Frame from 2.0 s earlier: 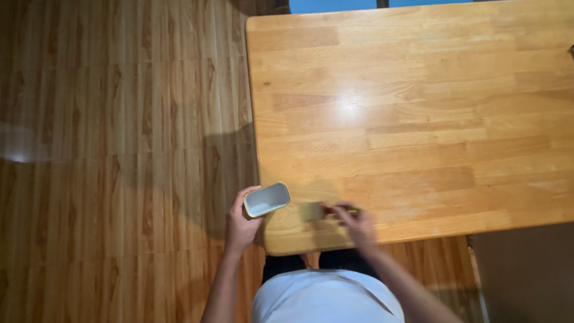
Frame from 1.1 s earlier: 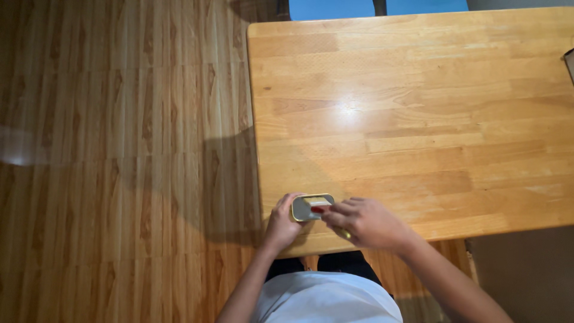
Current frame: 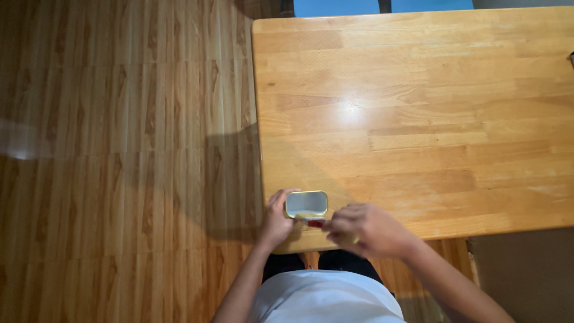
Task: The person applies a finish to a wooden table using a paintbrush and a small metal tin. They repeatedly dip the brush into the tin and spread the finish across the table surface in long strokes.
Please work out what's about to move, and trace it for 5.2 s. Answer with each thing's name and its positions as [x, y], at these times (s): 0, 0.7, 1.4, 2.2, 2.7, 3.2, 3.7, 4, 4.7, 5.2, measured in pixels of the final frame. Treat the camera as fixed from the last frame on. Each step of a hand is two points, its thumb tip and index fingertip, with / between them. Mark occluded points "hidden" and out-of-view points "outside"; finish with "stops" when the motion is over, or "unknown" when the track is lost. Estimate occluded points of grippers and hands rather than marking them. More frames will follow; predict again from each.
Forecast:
small rectangular metal tin: [306, 204] [254, 202] [271, 197] [297, 192] [298, 190] [312, 195] [320, 194] [321, 194] [357, 202] [361, 206]
red-handled paintbrush: [323, 225] [363, 219] [359, 232] [366, 235] [315, 236] [410, 232] [401, 233] [454, 223] [393, 211] [398, 203]
left hand: [302, 214]/[297, 191] [254, 213]/[244, 192] [270, 208]/[263, 186] [292, 204]/[292, 178] [293, 202]/[293, 176] [308, 207]/[306, 182] [315, 206]/[315, 180] [314, 206]/[315, 181] [349, 212]/[350, 187] [357, 217]/[356, 192]
right hand: [335, 238]/[329, 229] [369, 218]/[368, 215] [365, 233]/[360, 229] [365, 247]/[363, 236] [317, 236]/[311, 231] [410, 247]/[412, 239] [409, 235]/[404, 231] [445, 234]/[444, 226] [404, 229]/[396, 216] [411, 203]/[403, 198]

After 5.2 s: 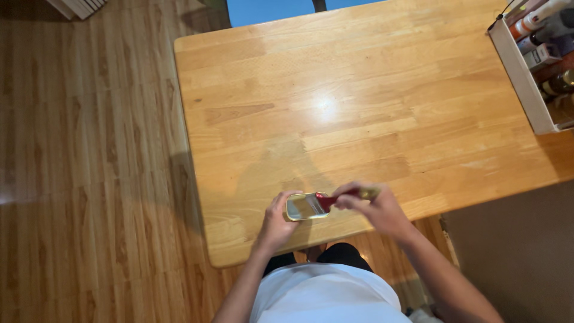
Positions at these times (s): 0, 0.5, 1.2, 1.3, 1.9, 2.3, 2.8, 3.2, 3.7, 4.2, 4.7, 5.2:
small rectangular metal tin: [306, 206] [305, 211] [260, 204] [257, 204] [264, 202] [266, 203] [269, 199] [260, 194] [258, 188] [265, 188] [302, 189] [310, 179]
red-handled paintbrush: [331, 200] [318, 212] [327, 212] [316, 218] [330, 217] [338, 217] [333, 213] [350, 197] [301, 203] [377, 175] [312, 186] [325, 177]
left hand: [304, 218]/[299, 194] [302, 223]/[296, 199] [257, 215]/[253, 195] [254, 215]/[248, 193] [258, 216]/[255, 192] [263, 215]/[259, 191] [266, 212]/[261, 188] [256, 207]/[252, 182] [251, 203]/[250, 177] [258, 201]/[256, 177] [296, 197]/[294, 174] [309, 189]/[300, 169]
right hand: [342, 199]/[336, 194] [329, 227]/[324, 219] [334, 211]/[329, 210] [330, 216]/[325, 215] [330, 234]/[324, 219] [343, 212]/[339, 212] [328, 229]/[324, 214] [356, 192]/[350, 193] [305, 221]/[298, 206] [376, 173]/[376, 171] [319, 198]/[314, 190] [335, 195]/[325, 182]

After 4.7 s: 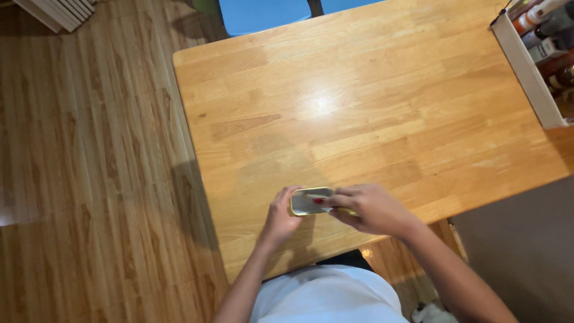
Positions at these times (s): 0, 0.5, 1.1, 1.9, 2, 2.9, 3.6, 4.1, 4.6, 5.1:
small rectangular metal tin: [311, 201] [319, 191] [324, 190] [277, 186] [277, 185] [267, 186] [248, 186] [255, 179] [265, 181] [309, 178]
red-handled paintbrush: [324, 202] [337, 192] [349, 171] [370, 179] [400, 174] [400, 178] [343, 172] [315, 172] [382, 151] [327, 175]
left hand: [305, 210]/[302, 187] [318, 201]/[308, 180] [324, 199]/[314, 178] [281, 198]/[267, 178] [283, 197]/[267, 177] [271, 197]/[256, 175] [255, 195]/[237, 175] [263, 190]/[244, 170] [269, 194]/[255, 172] [310, 188]/[299, 167]
right hand: [332, 215]/[326, 206] [348, 210]/[337, 197] [359, 168]/[354, 169] [377, 174]/[372, 175] [405, 169]/[401, 169] [399, 175]/[397, 175] [352, 166]/[348, 168] [315, 182]/[313, 173] [388, 144]/[385, 144] [339, 186]/[332, 179]

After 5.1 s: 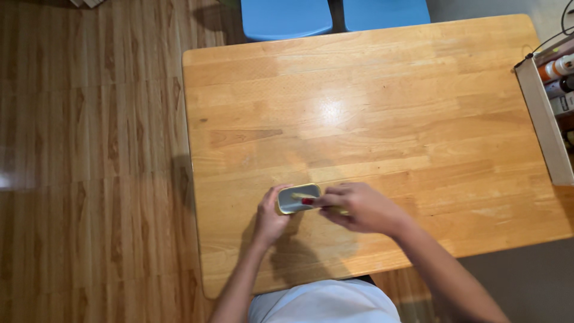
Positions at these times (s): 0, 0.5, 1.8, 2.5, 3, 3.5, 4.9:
small rectangular metal tin: [298, 198] [303, 198] [266, 209] [273, 209] [282, 205] [304, 200] [301, 205]
red-handled paintbrush: [314, 203] [312, 209] [402, 159] [369, 157] [314, 157] [313, 197] [327, 142]
left hand: [297, 208]/[289, 186] [303, 209]/[294, 186] [269, 220]/[254, 200] [274, 221]/[261, 199] [285, 216]/[272, 195] [305, 210]/[296, 188] [299, 216]/[292, 193]
right hand: [324, 216]/[318, 207] [321, 224]/[314, 216] [401, 157]/[404, 155] [373, 153]/[371, 153] [317, 156]/[316, 156] [320, 206]/[315, 201] [336, 137]/[331, 138]

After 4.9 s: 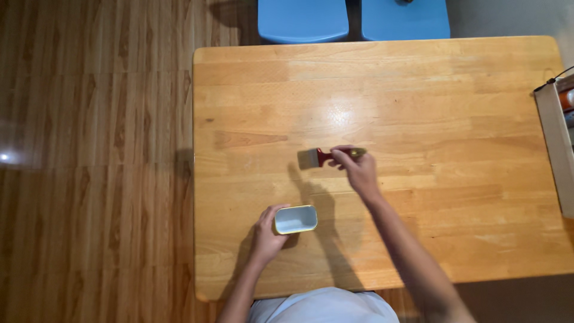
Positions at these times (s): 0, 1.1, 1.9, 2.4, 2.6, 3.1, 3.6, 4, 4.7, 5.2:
small rectangular metal tin: [295, 219] [288, 218] [296, 213] [305, 206] [319, 199] [330, 203] [327, 202] [327, 208] [304, 209] [305, 206]
red-handled paintbrush: [327, 156] [304, 141] [291, 130] [406, 136] [376, 165] [345, 198] [338, 207] [358, 174] [414, 122] [294, 110]
left hand: [292, 229]/[286, 205] [288, 229]/[279, 205] [294, 223]/[287, 199] [306, 217]/[295, 195] [318, 212]/[308, 188] [328, 214]/[321, 189] [327, 213]/[319, 187] [321, 218]/[315, 195] [308, 219]/[295, 196] [305, 217]/[296, 192]
right hand: [336, 152]/[332, 152] [312, 138]/[309, 138] [296, 127]/[294, 127] [404, 134]/[404, 133] [387, 170]/[383, 164] [352, 209]/[347, 201] [348, 224]/[341, 217] [370, 166]/[365, 168] [414, 116]/[415, 118] [300, 105]/[298, 105]

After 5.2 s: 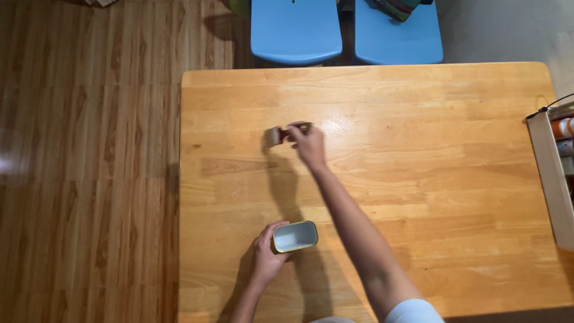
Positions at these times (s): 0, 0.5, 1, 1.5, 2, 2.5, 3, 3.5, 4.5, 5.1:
small rectangular metal tin: [295, 237] [298, 230] [301, 217] [312, 217] [311, 216] [309, 222] [301, 225] [302, 220] [304, 217] [322, 209]
red-handled paintbrush: [285, 134] [385, 135] [307, 140] [321, 215] [326, 226] [332, 161] [372, 127] [313, 125] [288, 99] [414, 110]
left hand: [295, 248]/[286, 223] [296, 240]/[287, 217] [297, 228]/[289, 205] [312, 229]/[302, 206] [310, 228]/[299, 204] [305, 230]/[298, 207] [298, 234]/[290, 211] [302, 232]/[292, 209] [304, 229]/[294, 203] [321, 219]/[311, 196]
right hand: [292, 129]/[290, 128] [386, 130]/[386, 131] [320, 134]/[315, 133] [329, 222]/[324, 218] [335, 245]/[328, 237] [347, 151]/[342, 154] [383, 118]/[381, 124] [313, 122]/[316, 120] [292, 97]/[290, 99] [421, 109]/[419, 109]

